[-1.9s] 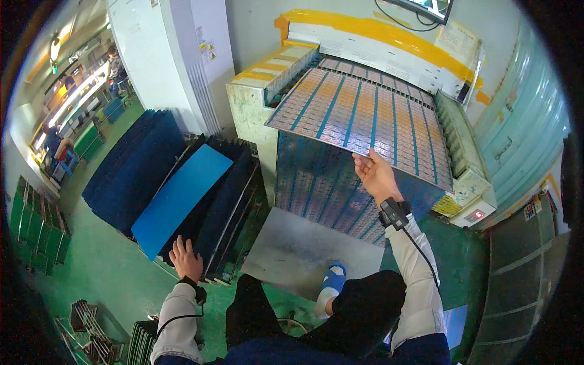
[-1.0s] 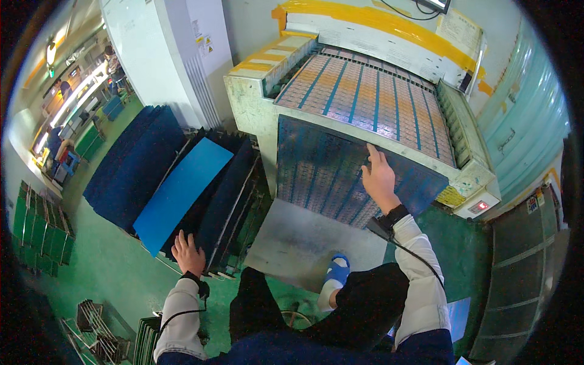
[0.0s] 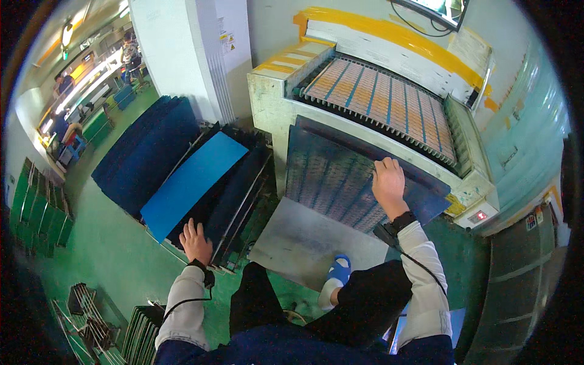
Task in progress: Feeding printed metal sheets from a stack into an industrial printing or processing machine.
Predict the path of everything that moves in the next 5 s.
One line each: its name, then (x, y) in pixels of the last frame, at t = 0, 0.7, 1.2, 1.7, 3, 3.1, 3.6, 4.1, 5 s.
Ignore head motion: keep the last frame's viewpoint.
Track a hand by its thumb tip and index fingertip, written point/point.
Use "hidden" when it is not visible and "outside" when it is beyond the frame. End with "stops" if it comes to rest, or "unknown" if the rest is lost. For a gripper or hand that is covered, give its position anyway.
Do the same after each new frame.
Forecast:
printed copper and blue metal sheet: (347, 180) (356, 189) (359, 185) (355, 185) (343, 180) (337, 154) (361, 93) (376, 123) (378, 121)
right hand: (376, 173)/(377, 168) (374, 178)/(375, 170) (436, 195)/(449, 192) (429, 200)/(436, 198) (361, 175)/(368, 173) (387, 162)/(389, 161) (417, 151)/(413, 150) (395, 162)/(393, 162) (393, 169)/(389, 166)

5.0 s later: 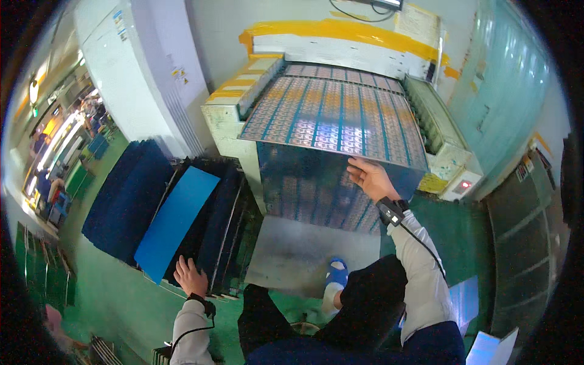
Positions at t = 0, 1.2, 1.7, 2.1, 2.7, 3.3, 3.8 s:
printed copper and blue metal sheet: (336, 117) (341, 78) stops
printed copper and blue metal sheet: (321, 185) (337, 187) (322, 194) (314, 206) (318, 135) (327, 122) (334, 140)
right hand: (359, 160)/(355, 158) (413, 183)/(417, 181) (362, 195)/(368, 189) (333, 207)/(337, 201) (396, 153)/(397, 144) (379, 162)/(375, 160) (351, 176)/(342, 180)

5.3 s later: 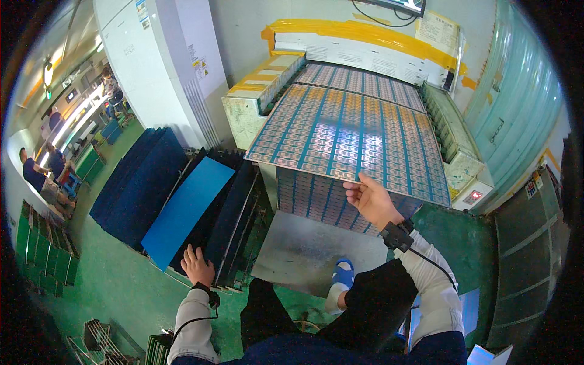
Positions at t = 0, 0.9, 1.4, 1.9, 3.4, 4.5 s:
printed copper and blue metal sheet: (349, 137) (352, 130) (351, 125) (350, 85) stops
printed copper and blue metal sheet: (327, 201) (327, 201) (327, 201) (327, 201) (323, 210) (306, 219)
right hand: (362, 172)/(353, 178) (361, 162)/(352, 167) (356, 163)/(350, 163) (373, 180)/(379, 158) (357, 204)/(361, 200) (349, 209)/(355, 205)

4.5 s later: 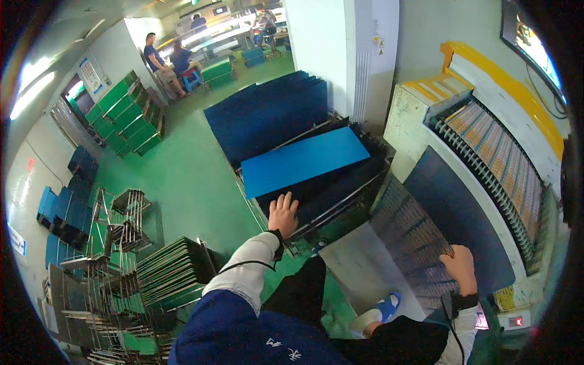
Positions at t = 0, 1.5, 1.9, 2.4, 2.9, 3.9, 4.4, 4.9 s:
printed copper and blue metal sheet: (418, 245) (409, 253) (410, 249) (407, 248) (437, 194) (499, 197) (502, 187) (506, 179)
right hand: (443, 258)/(448, 258) (447, 258)/(453, 257) (447, 257)/(453, 254) (447, 258)/(453, 254) (487, 243)/(489, 244) (491, 236)/(487, 235) (489, 218)/(479, 218) (491, 207)/(483, 207)

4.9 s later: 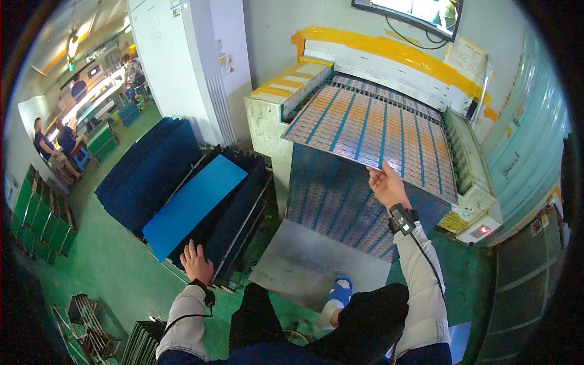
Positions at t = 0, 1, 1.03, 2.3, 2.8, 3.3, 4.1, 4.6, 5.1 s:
printed copper and blue metal sheet: (374, 132) (362, 119) stops
printed copper and blue metal sheet: (342, 199) (342, 199) (342, 199) (311, 230) (316, 226) (315, 224) (339, 177) (348, 131) (336, 142)
right hand: (384, 160)/(376, 164) (368, 195)/(371, 172) (368, 195)/(371, 173) (358, 216)/(362, 212) (359, 217)/(362, 209) (361, 216)/(362, 206) (409, 185)/(410, 180) (424, 184)/(417, 181) (383, 186)/(377, 189)

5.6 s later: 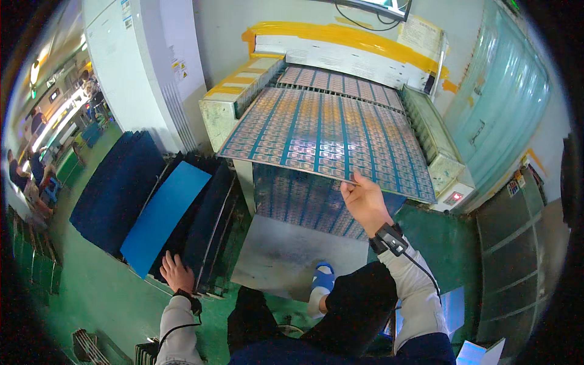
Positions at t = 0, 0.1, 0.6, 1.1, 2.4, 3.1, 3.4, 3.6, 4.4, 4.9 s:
printed copper and blue metal sheet: (328, 135) (334, 135) (334, 128) (335, 123) (342, 110) stops
printed copper and blue metal sheet: (308, 199) (308, 199) (308, 199) (308, 199) (324, 195) (319, 205) (329, 218) (326, 215) (292, 212) (295, 211)
right hand: (356, 171)/(353, 172) (355, 171)/(351, 172) (346, 161)/(342, 163) (346, 153)/(342, 156) (340, 183)/(339, 170) (319, 188)/(320, 186) (312, 210)/(312, 206) (306, 206)/(307, 202) (322, 209)/(323, 205) (323, 210)/(323, 202)

